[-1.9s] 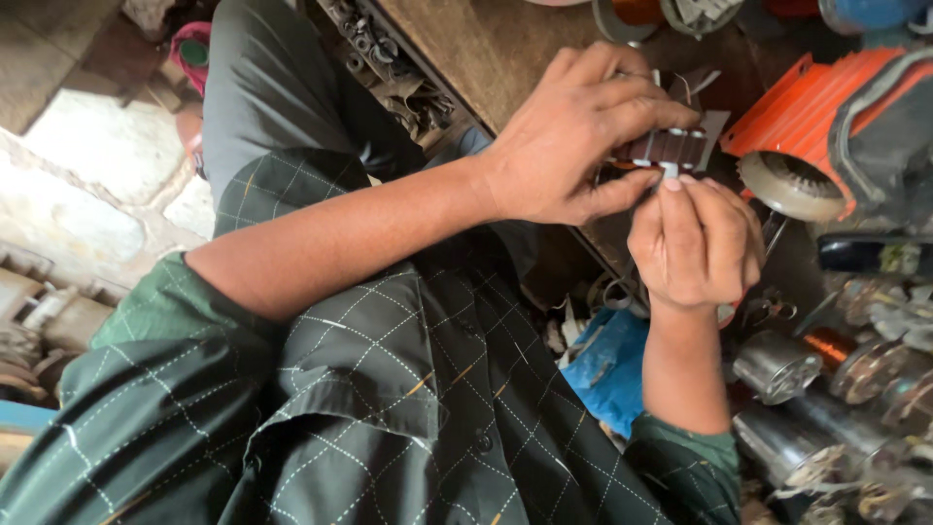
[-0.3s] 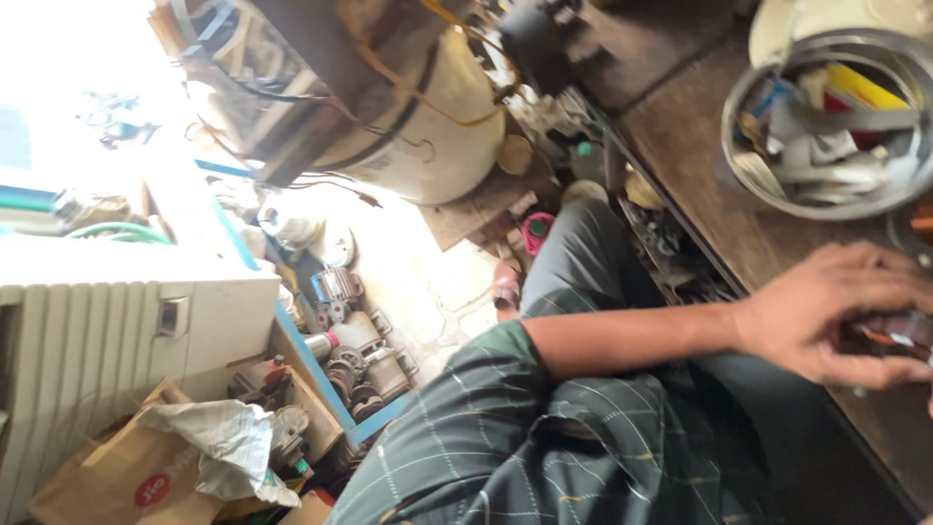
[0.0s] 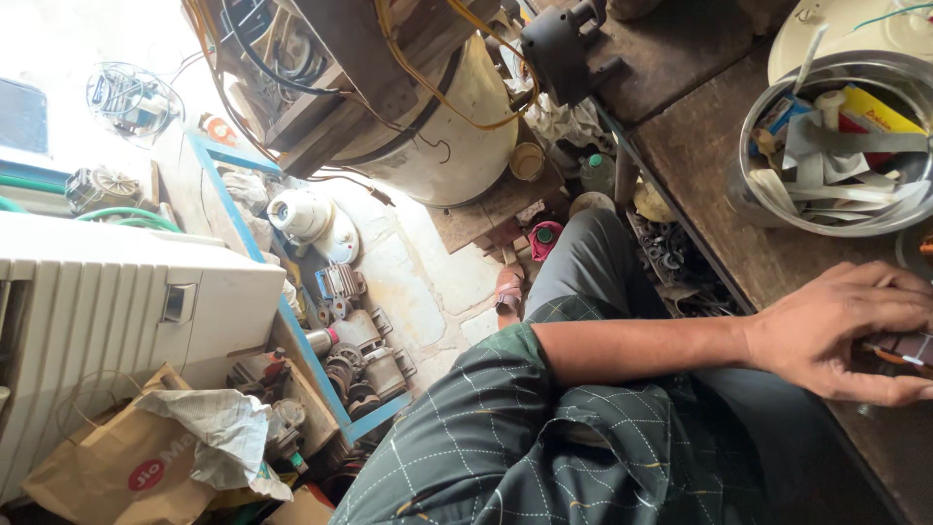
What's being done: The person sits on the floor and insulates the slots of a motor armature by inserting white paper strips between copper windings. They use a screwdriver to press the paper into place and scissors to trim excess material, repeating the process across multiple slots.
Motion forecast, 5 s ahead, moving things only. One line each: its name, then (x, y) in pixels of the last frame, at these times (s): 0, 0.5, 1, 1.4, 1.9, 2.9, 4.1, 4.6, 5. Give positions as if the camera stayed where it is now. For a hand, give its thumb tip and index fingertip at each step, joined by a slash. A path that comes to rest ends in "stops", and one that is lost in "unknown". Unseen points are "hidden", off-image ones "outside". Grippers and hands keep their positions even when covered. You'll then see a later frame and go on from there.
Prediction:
copper-wound motor armature: (901, 350) (904, 351) outside outside outside outside (928, 388) (926, 418) outside
small white paper slot insert: hidden hidden outside outside outside outside (909, 380) (889, 411) (908, 426)
left hand: (910, 396)/outside (907, 392)/outside (918, 406)/outside (928, 414)/outside (930, 415)/outside (918, 435)/outside (884, 400)/outside (908, 452)/outside (928, 469)/outside
right hand: (848, 368)/(861, 361) (864, 378)/(877, 373) outside outside outside outside outside outside outside

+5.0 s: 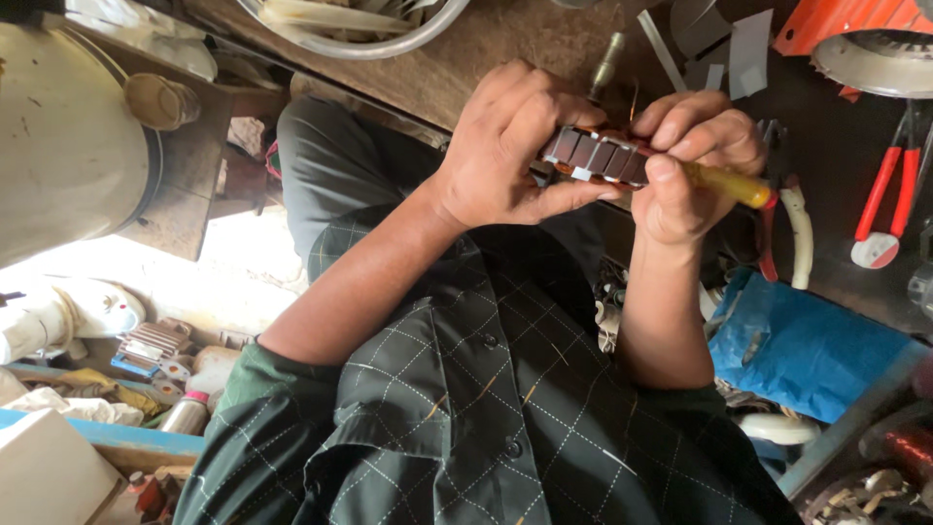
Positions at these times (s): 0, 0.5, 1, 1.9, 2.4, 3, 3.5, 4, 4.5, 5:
copper-wound motor armature: (598, 156) (597, 157) (597, 158) (603, 161) (604, 167) (604, 167) (602, 183) (598, 179) (595, 176) (604, 133)
yellow-handled screwdriver: (711, 179) (710, 177) (710, 176) (720, 178) (722, 182) (724, 175) (717, 188) (712, 188) (711, 191) (743, 146)
left hand: (611, 199)/(589, 119) (611, 202)/(591, 117) (609, 204)/(592, 117) (590, 202)/(599, 123) (596, 207)/(595, 136) (602, 201)/(607, 126) (576, 205)/(590, 144) (580, 201)/(595, 141) (585, 200)/(597, 141) (607, 171)/(605, 89)
right hand: (661, 162)/(685, 151) (660, 157)/(687, 145) (655, 154)/(687, 144) (665, 157)/(695, 152) (664, 164)/(692, 159) (666, 160)/(692, 156) (664, 167)/(683, 161) (658, 167)/(678, 158) (654, 171)/(675, 161) (728, 121)/(706, 107)

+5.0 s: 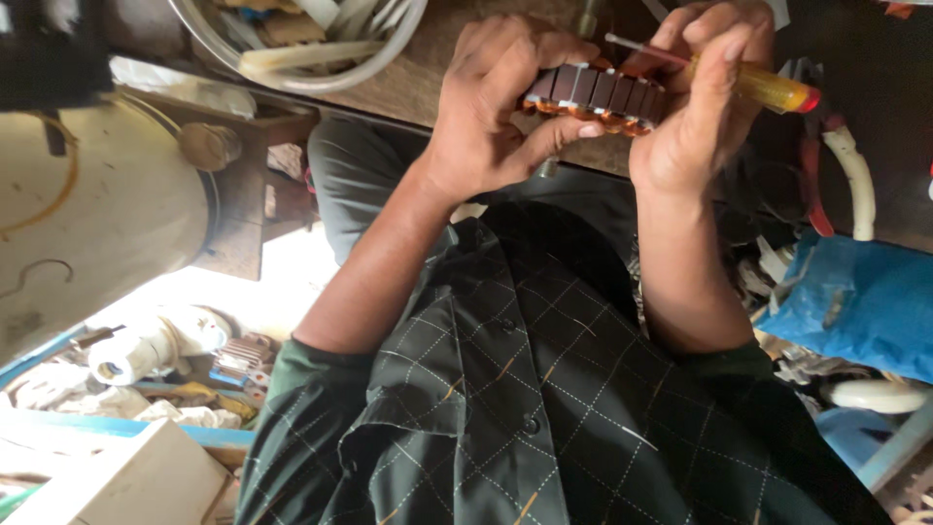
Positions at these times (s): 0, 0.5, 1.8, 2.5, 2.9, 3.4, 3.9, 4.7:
copper-wound motor armature: (592, 96) (560, 79) (549, 78) (532, 73) (531, 75) (578, 62) (571, 70) (580, 90)
yellow-handled screwdriver: (749, 82) (848, 115) (790, 42) (872, 75) (872, 75) (872, 75) (872, 75) hidden
left hand: (603, 135)/(584, 50) (543, 136)/(522, 42) (511, 133)/(497, 28) (467, 154)/(474, 26) (486, 255)/(440, 73) (563, 202)/(515, 84) (572, 196)/(593, 10) (588, 158)/(595, 31)
right hand: (730, 58)/(709, 46) (771, 76)/(764, 39) (753, 67)/(770, 30) (573, 126)/(667, 46) (481, 138)/(596, 3) (544, 147)/outside (599, 131)/outside outside

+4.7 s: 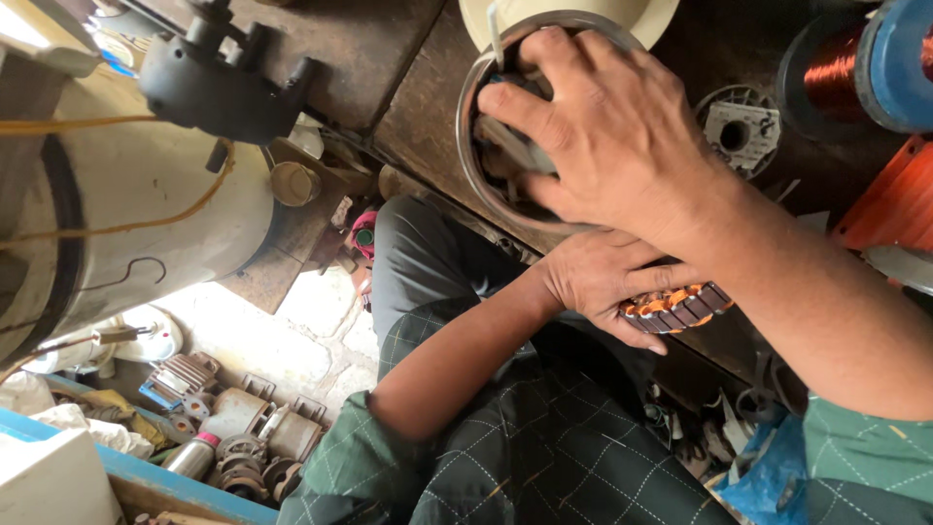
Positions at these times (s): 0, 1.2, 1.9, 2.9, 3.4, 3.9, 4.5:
copper-wound motor armature: (674, 299) (690, 285) (695, 282) (683, 298) (700, 285) stops
bunch of insulation paper scraps: (518, 139) hidden (549, 152) (597, 125) (617, 114) (748, 49) hidden
left hand: (660, 349)/(705, 269) (665, 348)/(718, 261) (669, 346)/(720, 258) (665, 351)/(715, 261) (673, 352)/(728, 257) stops
right hand: (535, 170)/(496, 100) (539, 155)/(554, 144) (542, 109)/(563, 94) unknown

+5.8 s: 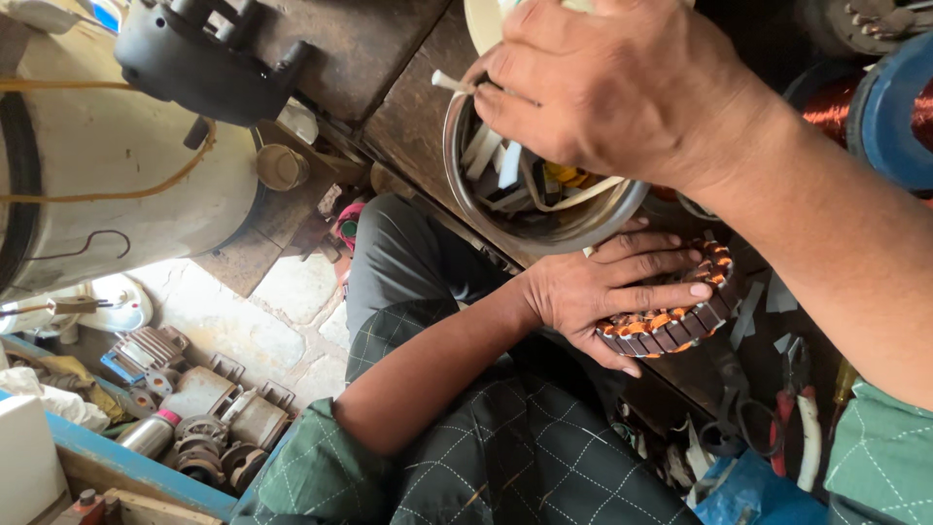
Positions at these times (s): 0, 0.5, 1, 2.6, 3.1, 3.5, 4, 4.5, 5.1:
copper-wound motor armature: (668, 303) (668, 309) (670, 307) hidden hidden hidden (667, 349) (686, 325) (686, 325)
right hand: (500, 85)/(517, 87) (532, 182)/(546, 161) (545, 140)/(553, 133) unknown

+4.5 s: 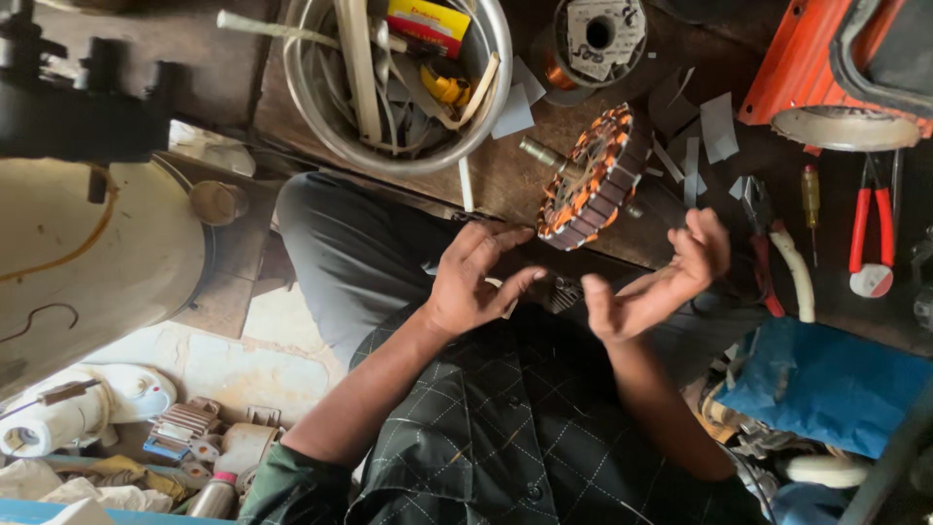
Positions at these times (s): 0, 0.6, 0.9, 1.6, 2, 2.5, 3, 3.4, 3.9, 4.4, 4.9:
metal scissors: (684, 212) (684, 212) (690, 234) (651, 251) (647, 244) (641, 232) stops
white insulation paper strip: hidden hidden hidden hidden hidden hidden hidden hidden (447, 7) (703, 249) (724, 239)
left hand: (537, 277)/(524, 231) (562, 251)/(544, 200) (576, 248)/(560, 199) (577, 242)/(567, 209) (575, 245)/(564, 211) (423, 193)/(381, 152) (429, 182)/(387, 146) (426, 183)/(384, 146) (431, 219)/(372, 186) (678, 257)/(678, 236) (711, 244)/(719, 214)
right hand: (592, 273)/(683, 229) (647, 226)/(715, 166) (683, 249)/(703, 231) (655, 255)/(659, 239) (640, 245)/(656, 224) (546, 83)/(493, 78) (462, 110)/(474, 96) (466, 81)/(477, 77) (501, 38)/(494, 45) (729, 257)/(724, 248) (733, 250)/(736, 245)

